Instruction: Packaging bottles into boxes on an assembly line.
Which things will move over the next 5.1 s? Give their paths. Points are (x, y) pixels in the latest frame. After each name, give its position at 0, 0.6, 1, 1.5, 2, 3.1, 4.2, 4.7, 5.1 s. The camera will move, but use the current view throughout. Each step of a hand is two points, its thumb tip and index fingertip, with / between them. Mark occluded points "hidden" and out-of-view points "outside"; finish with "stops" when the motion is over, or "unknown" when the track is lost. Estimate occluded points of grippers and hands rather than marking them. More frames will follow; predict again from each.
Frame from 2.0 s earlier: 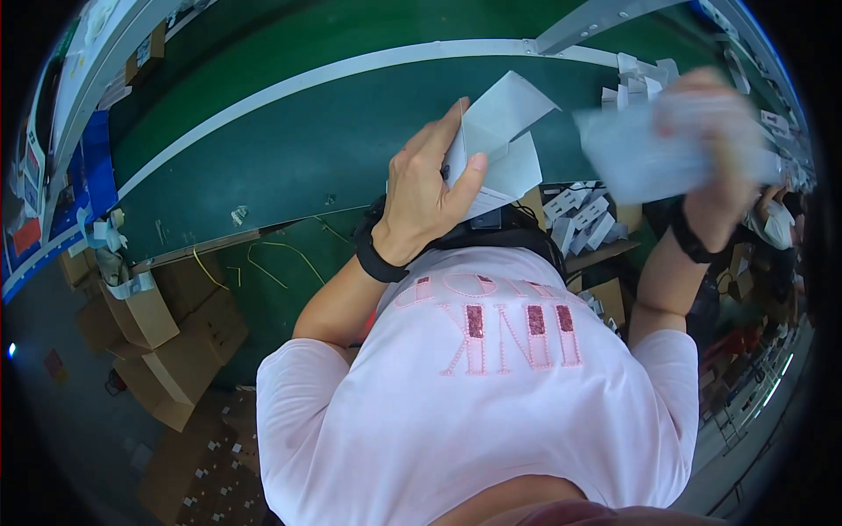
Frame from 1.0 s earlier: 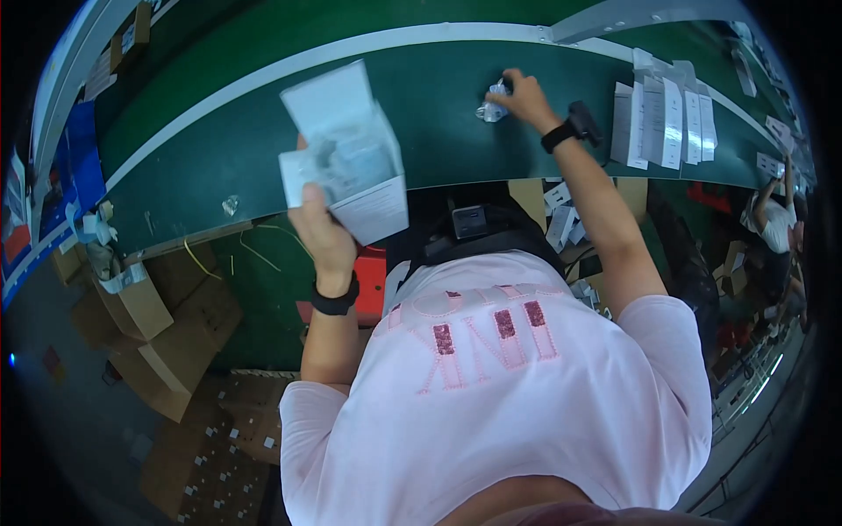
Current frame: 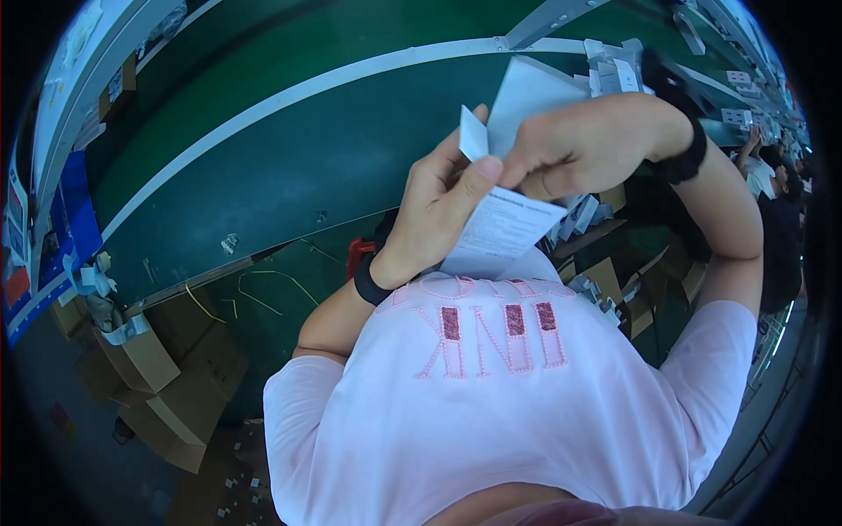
white carton: (507, 204) (503, 182) (527, 180) (642, 158) (682, 102) (716, 120) hidden hidden hidden
white carton: hidden hidden hidden hidden (696, 108) (572, 117) (390, 174) (382, 196) (383, 194)
white carton: hidden hidden hidden (627, 98) (627, 98) (610, 102) (503, 126) (552, 145) (519, 113)
clear accessory bag: hidden hidden hidden hidden hidden hidden hidden (387, 134) (376, 107)
left hand: (489, 158)/(484, 123) (503, 216)/(498, 140) (525, 186)/(504, 113) (609, 118)/(595, 81) (695, 152)/(677, 107) (579, 111)/(558, 114) (370, 164)/(391, 172) (369, 186)/(383, 199) (373, 201)/(365, 188)
right hand: (523, 191)/(508, 192) (520, 161)/(487, 101) (552, 175)/(529, 150) (657, 163)/(659, 134) (696, 117)/(689, 112) (600, 136)/(624, 123) (538, 121)/(531, 138) (593, 142)/(580, 154) (537, 139)/(534, 128)

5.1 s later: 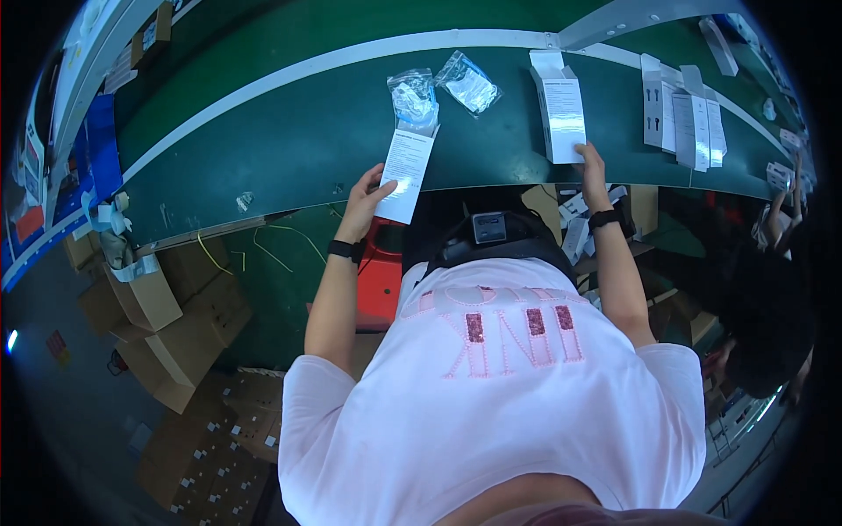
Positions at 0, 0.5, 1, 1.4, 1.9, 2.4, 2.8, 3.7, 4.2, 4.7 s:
white carton: (405, 174) (422, 148) (421, 144) (420, 138) (431, 154) (441, 149) (482, 142) (493, 133) stops
white carton: (657, 112) (657, 112) (657, 112) (658, 95) (641, 100) (671, 129) (651, 145) (604, 120) (598, 125) (598, 125)
clear accessory bag: (413, 99) (413, 99) (413, 99) (413, 99) (412, 76) (430, 77) (462, 69) (471, 66) stops
clear accessory bag: (467, 83) (463, 81) (538, 52) (539, 62) stops
left hand: (393, 179)/(389, 163) (446, 153)/(375, 129) (443, 166)/(378, 135) (445, 152)/(389, 119) (448, 102)/(429, 68) (463, 99)/(443, 67) (496, 88)/(472, 58) (654, 511)/(712, 422) unknown
right hand: (576, 146)/(575, 134) (482, 106)/(465, 77) (547, 59)/(544, 40) (626, 103)/(644, 102) (634, 132)/(654, 114) (671, 151)/(686, 129) (647, 178)/(667, 153) (584, 149)/(622, 133) (770, 167)/(792, 172) (668, 24)/(691, 21)

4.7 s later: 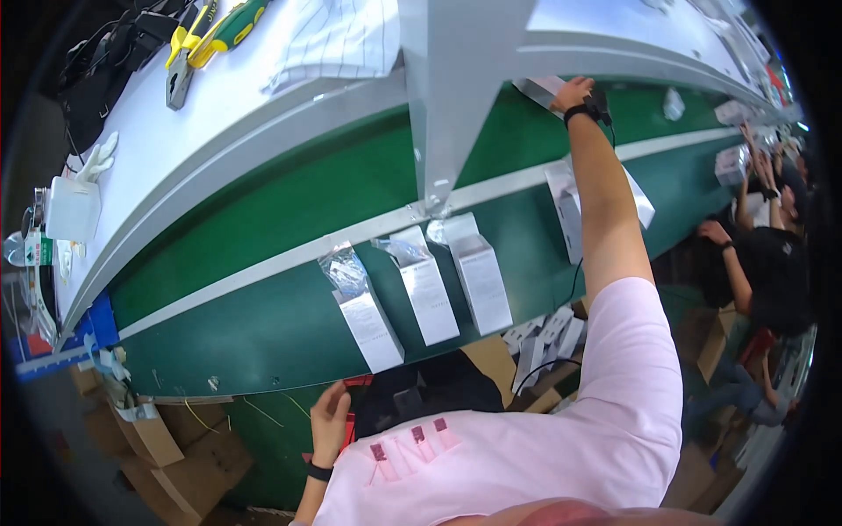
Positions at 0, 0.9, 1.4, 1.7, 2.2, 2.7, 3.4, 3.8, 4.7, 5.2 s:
white carton: (370, 329) (370, 329) (370, 329) (370, 329) (370, 329) (370, 329) (370, 329) (370, 329) (370, 329) (400, 322)
white carton: (542, 92) (548, 135) (715, 183) (670, 189) hidden hidden hidden hidden hidden hidden
bubble-wrapped pale blue bottle: hidden hidden hidden hidden (282, 210) (289, 237) (197, 409) (219, 413) (457, 337) (340, 259)
left hand: (347, 395)/(342, 381) (374, 372)/(368, 353) (360, 385)/(354, 370) (365, 397)/(357, 383) (348, 362)/(302, 334) (317, 259)/(293, 242) (280, 418)/(253, 368) (313, 403)/(271, 361) (368, 333)/(344, 306) (363, 285)/(363, 289)
right hand: (564, 99)/(586, 79) (556, 154)/(560, 113) (693, 183)/(704, 189) (654, 200)/(659, 199) (538, 328)/(529, 308) (387, 382)/(383, 331) (243, 389)/(223, 393) (275, 439)/(261, 423) (491, 296)/(484, 283) (374, 205)/(366, 205)

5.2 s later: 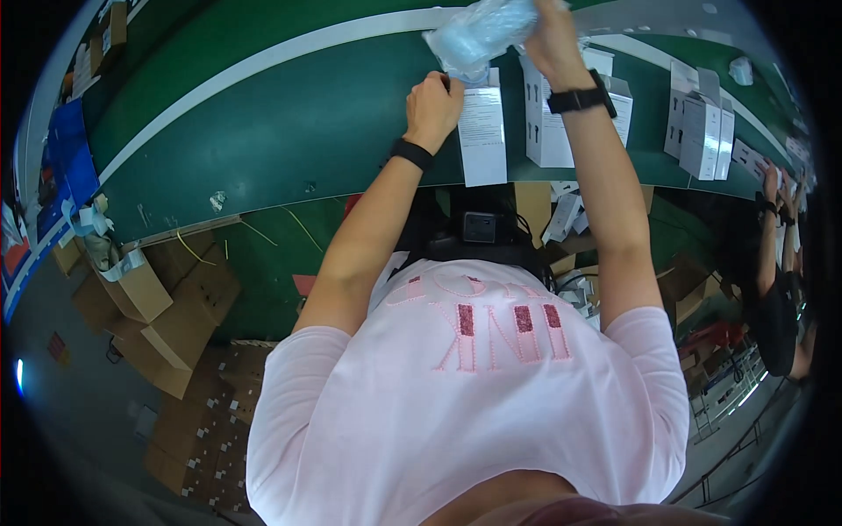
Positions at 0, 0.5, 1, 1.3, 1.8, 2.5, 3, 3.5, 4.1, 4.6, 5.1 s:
white carton: (483, 134) (472, 144) (475, 142) (444, 98) (439, 91) (453, 90) (453, 89) (454, 201) (446, 251) (656, 240) (744, 168)
clear accessory bag: (442, 51) (442, 51) (435, 49) (413, 63) (450, 36) (449, 110) hidden hidden hidden hidden hidden
bubble-wrapped pale blue bottle: (484, 32) (454, 75) (459, 86) (420, 99) (420, 110) (435, 97) (432, 99) (443, 150) hidden hidden hidden
left hand: (452, 80)/(443, 86) (436, 84)/(436, 79) (437, 85)/(430, 75) (404, 87)/(379, 55) (410, 81)/(409, 62) (426, 105)/(422, 60) (441, 138)/(411, 67) (453, 215)/(400, 92) (449, 264)/(442, 152) (623, 248)/(641, 167) (552, 194)/(549, 160)
right hand: outside (459, 51)/(459, 53) (443, 42)/(440, 13) (437, 62)/(429, 46) (448, 54)/(448, 31) (465, 126)/(460, 108) (452, 144)/(450, 126) (498, 133)/(484, 71) (500, 261)/(472, 220) (676, 263)/(707, 226) (737, 154)/(750, 177)

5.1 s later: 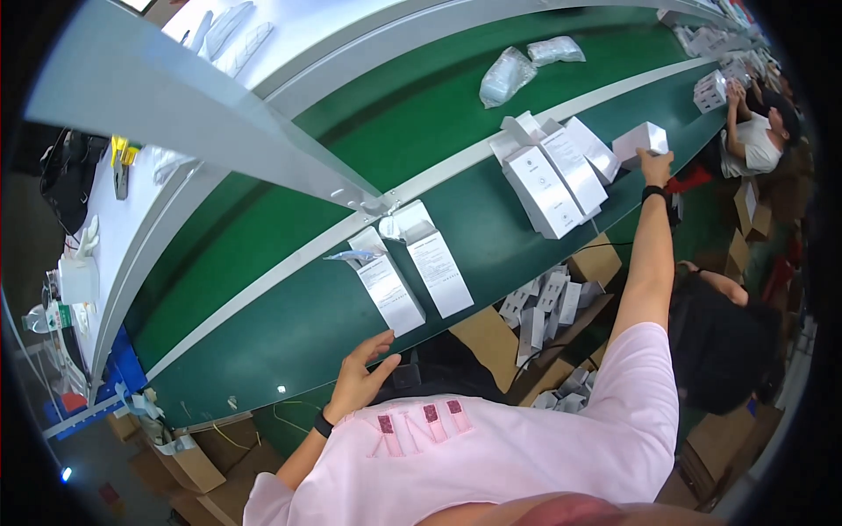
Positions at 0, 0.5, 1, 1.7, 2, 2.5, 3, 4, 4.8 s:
white carton: (391, 292) (391, 292) (391, 292) (391, 292) (391, 292) (391, 292) (366, 326) (306, 411) (247, 392)
clear accessory bag: (353, 256) (353, 256) (353, 256) (353, 256) (353, 256) (353, 256) (353, 256) (353, 256) (242, 303)
bubble-wrapped pale blue bottle: (507, 76) (475, 74) (403, 262) (310, 393) (320, 373) (487, 329) (411, 317) (244, 393) (243, 374)
left hand: (393, 362)/(387, 336) (378, 356)/(373, 334) (378, 297)/(418, 265) (319, 363)/(365, 393) (314, 366)/(365, 393) (368, 284)/(350, 275) (381, 312)/(344, 294) (321, 428)/(293, 365) (267, 401)/(236, 367)
right hand: (628, 140)/(658, 142) (471, 83)/(482, 75) (425, 353)/(433, 276) (323, 458)/(291, 451) (326, 472)/(300, 442) (517, 275)/(505, 275) (367, 290)/(361, 275) (237, 349)/(236, 335) (232, 294)/(238, 289)

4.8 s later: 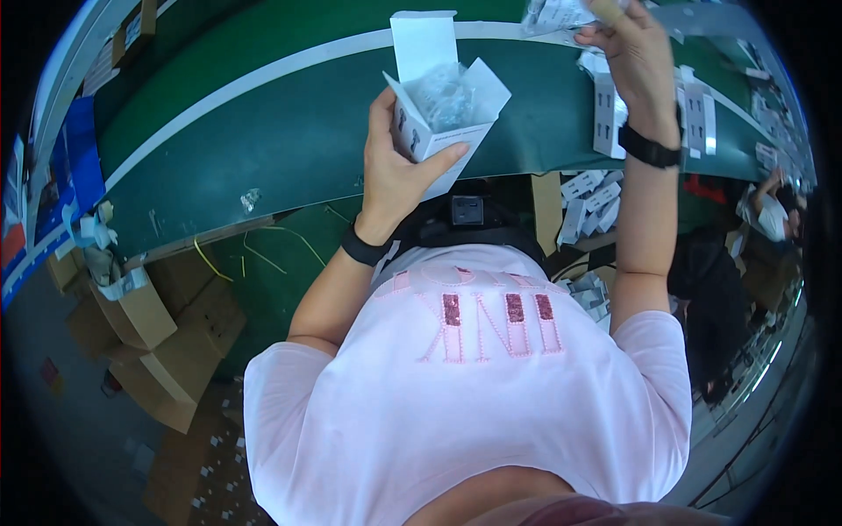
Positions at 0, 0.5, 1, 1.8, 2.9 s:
white carton: (441, 125) (545, 188) (586, 217) (751, 218) (723, 134)
clear accessory bag: (555, 16) (547, 141) hidden hidden hidden
left hand: (463, 150)/(407, 90) (549, 199)/(516, 104) (551, 219)/(549, 139) (678, 206)/(678, 148) outside
right hand: (573, 2)/(568, 3) (566, 205)/(581, 194) (612, 179)/(577, 134) (698, 196)/(693, 176) (726, 134)/(740, 142)

